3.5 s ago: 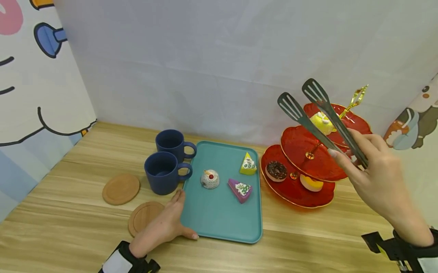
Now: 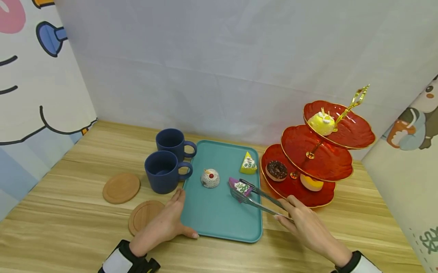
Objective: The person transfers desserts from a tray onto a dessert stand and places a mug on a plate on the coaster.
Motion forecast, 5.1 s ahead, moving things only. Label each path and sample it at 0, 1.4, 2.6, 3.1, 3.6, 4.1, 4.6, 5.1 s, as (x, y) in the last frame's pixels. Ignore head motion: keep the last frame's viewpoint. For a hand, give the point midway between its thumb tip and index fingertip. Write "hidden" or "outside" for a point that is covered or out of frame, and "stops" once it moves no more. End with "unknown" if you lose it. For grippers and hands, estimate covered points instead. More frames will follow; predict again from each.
gray slotted tongs: (261, 201) (311, 159) (316, 164) (317, 163) (316, 159) (300, 155) (272, 166) (262, 172)
purple cake slice: (240, 187) (292, 134) (300, 146) stops
right hand: (269, 206) (314, 172) (319, 178) (318, 178) (319, 173) (303, 168) (277, 176) (265, 181)

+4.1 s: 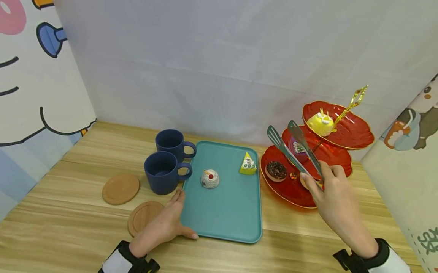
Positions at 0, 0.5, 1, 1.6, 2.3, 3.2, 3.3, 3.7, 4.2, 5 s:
gray slotted tongs: (299, 155) (272, 167) (262, 173) (256, 175) (254, 178) (254, 181) (254, 181) (259, 177) (268, 169) (309, 166)
yellow cake slice: (248, 165) (248, 165) (248, 165) (248, 165) (245, 165) (243, 168) (243, 168) (246, 161) (253, 148) (294, 141)
right hand: (302, 168) (276, 176) (265, 181) (259, 184) (256, 186) (258, 187) (258, 188) (263, 185) (272, 178) (309, 177)

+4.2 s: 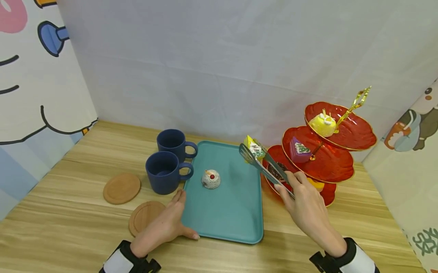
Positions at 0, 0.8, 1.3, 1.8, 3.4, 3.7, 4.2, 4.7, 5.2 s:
gray slotted tongs: (270, 169) (311, 167) (332, 175) (345, 183) (347, 176) (346, 176) (349, 175) (353, 175) (340, 176)
yellow cake slice: (255, 149) (296, 141) (318, 150) (330, 157) (329, 157) stops
right hand: (273, 178) (311, 177) (333, 186) (347, 195) (347, 189) (346, 191) (349, 188) (354, 185) (342, 188)

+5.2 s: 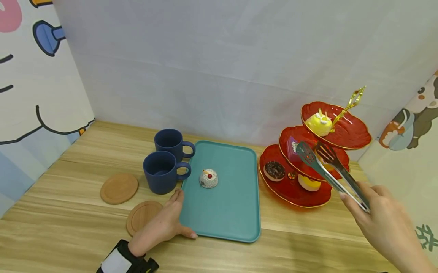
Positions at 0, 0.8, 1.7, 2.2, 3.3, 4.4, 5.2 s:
gray slotted tongs: (335, 174) (282, 174) (229, 190) (227, 190) (227, 191) (242, 190) (282, 177)
white round cake with cherry: (208, 178) (208, 178) (208, 178) (208, 178) (210, 179) (224, 179) (257, 156)
right hand: (338, 186) (287, 185) (238, 194) (235, 194) (235, 197) (251, 200) (289, 189)

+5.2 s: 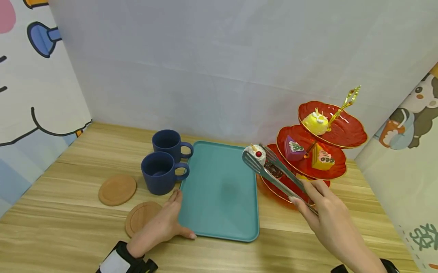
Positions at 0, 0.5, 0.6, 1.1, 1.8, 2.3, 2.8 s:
gray slotted tongs: (279, 177) (332, 161) (341, 158) (375, 159) (381, 150) (373, 141) (370, 140)
white round cake with cherry: (255, 155) (300, 129) (311, 126) (348, 125) (357, 124) (348, 124) (345, 124)
right hand: (287, 188) (332, 178) (343, 176) (376, 169) (382, 162) (376, 158) (374, 159)

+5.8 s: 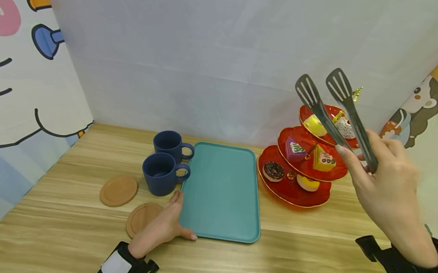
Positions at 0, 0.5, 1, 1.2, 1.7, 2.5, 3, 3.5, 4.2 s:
gray slotted tongs: (341, 120) (285, 129) (250, 150) (244, 157) (235, 169) (229, 181) (226, 181) (224, 182) (222, 183)
right hand: (339, 142) (287, 148) (256, 165) (250, 169) (241, 175) (233, 185) (231, 187) (229, 191) (225, 200)

